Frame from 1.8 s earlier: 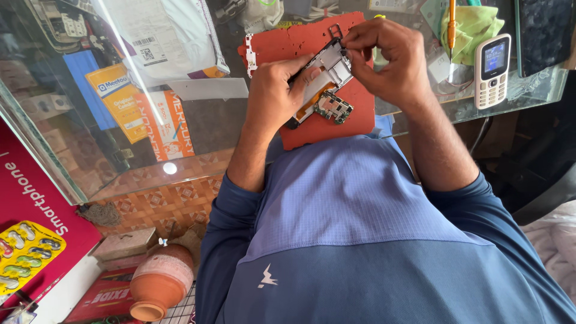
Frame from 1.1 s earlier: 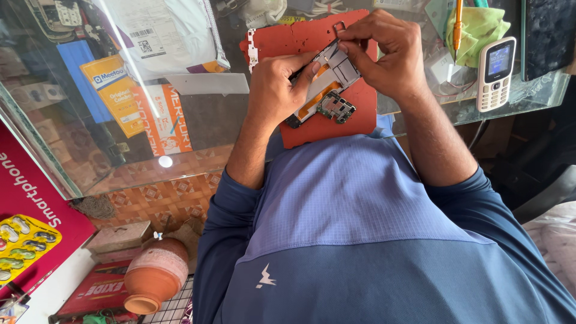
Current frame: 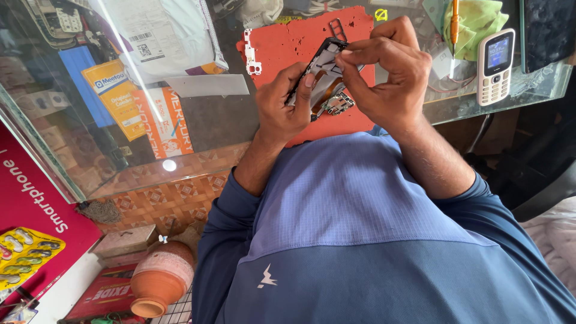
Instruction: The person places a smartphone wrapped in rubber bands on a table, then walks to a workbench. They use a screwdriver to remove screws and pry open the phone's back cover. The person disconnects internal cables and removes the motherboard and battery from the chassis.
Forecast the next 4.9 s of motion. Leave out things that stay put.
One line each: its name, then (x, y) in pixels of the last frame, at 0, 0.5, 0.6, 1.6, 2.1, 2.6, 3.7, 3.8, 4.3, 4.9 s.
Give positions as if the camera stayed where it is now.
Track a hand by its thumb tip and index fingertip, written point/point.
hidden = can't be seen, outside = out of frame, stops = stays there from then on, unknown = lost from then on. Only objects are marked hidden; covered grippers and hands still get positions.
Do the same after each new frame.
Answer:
opened smartphone chassis: (321, 76) (322, 74) (322, 73) (324, 70) (327, 72) (330, 61) (306, 73) (305, 73) (309, 79) (333, 81)
phone motherboard: (338, 103) (338, 103) (338, 103) (338, 103) (338, 103) (338, 103) (326, 99) (326, 98) (339, 85) (353, 104)
left hand: (310, 76)/(307, 66) (308, 73)/(305, 62) (309, 73)/(306, 61) (310, 68)/(306, 58) (319, 63)/(313, 47) (319, 58)/(314, 41) (286, 61)/(289, 60) (285, 61)/(289, 57) (298, 65)/(307, 67) (323, 82)/(325, 62)
right hand: (342, 59)/(349, 56) (342, 57)/(349, 54) (342, 57)/(347, 50) (344, 47)/(352, 40) (401, 47)/(401, 45) (405, 45)/(408, 38) (392, 34)/(400, 33) (394, 33)/(401, 33) (409, 28)/(411, 25) (363, 78)/(372, 70)

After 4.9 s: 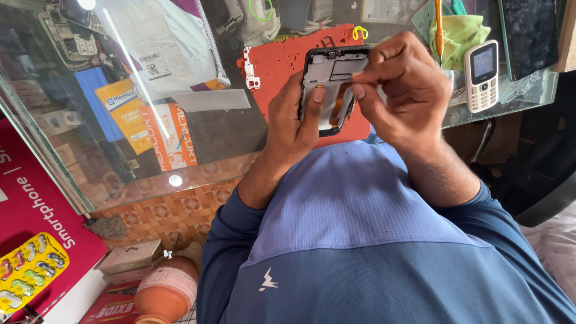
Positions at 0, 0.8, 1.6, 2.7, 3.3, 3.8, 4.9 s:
opened smartphone chassis: (329, 88) (331, 68) (331, 63) (330, 63) (329, 59) (317, 81) (317, 90)
phone motherboard: (349, 110) (343, 85) (331, 89) (333, 89) (336, 93) (338, 97) (336, 102)
left hand: (320, 90)/(321, 72) (320, 83)/(318, 71) (323, 82)/(323, 69) (325, 81)/(323, 77) (323, 81)/(323, 75) (310, 72)/(300, 41) (314, 73)/(318, 65)
right hand: (356, 85)/(364, 76) (354, 77)/(361, 73) (339, 73)/(345, 68) (342, 73)/(349, 67) (336, 74)/(343, 69) (362, 54)/(371, 42) (334, 56)/(333, 54)

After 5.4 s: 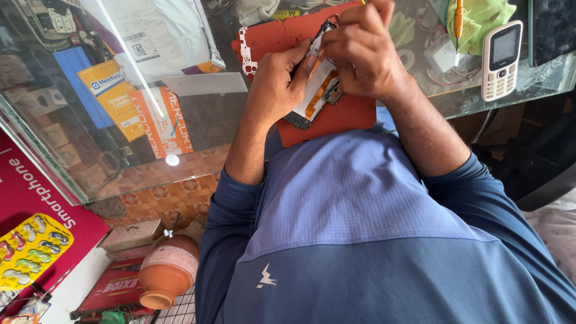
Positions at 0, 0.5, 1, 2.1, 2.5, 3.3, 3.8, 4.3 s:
opened smartphone chassis: (315, 77) (314, 79) (317, 80) (316, 80) (315, 81) (318, 82) (304, 81) (302, 82)
left hand: (314, 56)/(315, 55) (316, 59)/(317, 55) (318, 61)/(320, 47) (316, 59)/(316, 61) (318, 63)/(316, 64) (316, 62)/(322, 55) (293, 68)/(289, 48) (291, 68)/(286, 53)
right hand: (339, 51)/(330, 50) (324, 34)/(321, 33) (328, 35)/(325, 30) (340, 42)/(335, 42) (330, 36)/(322, 35) (343, 45)/(345, 42) (385, 43)/(379, 38) (419, 9)/(419, 3)

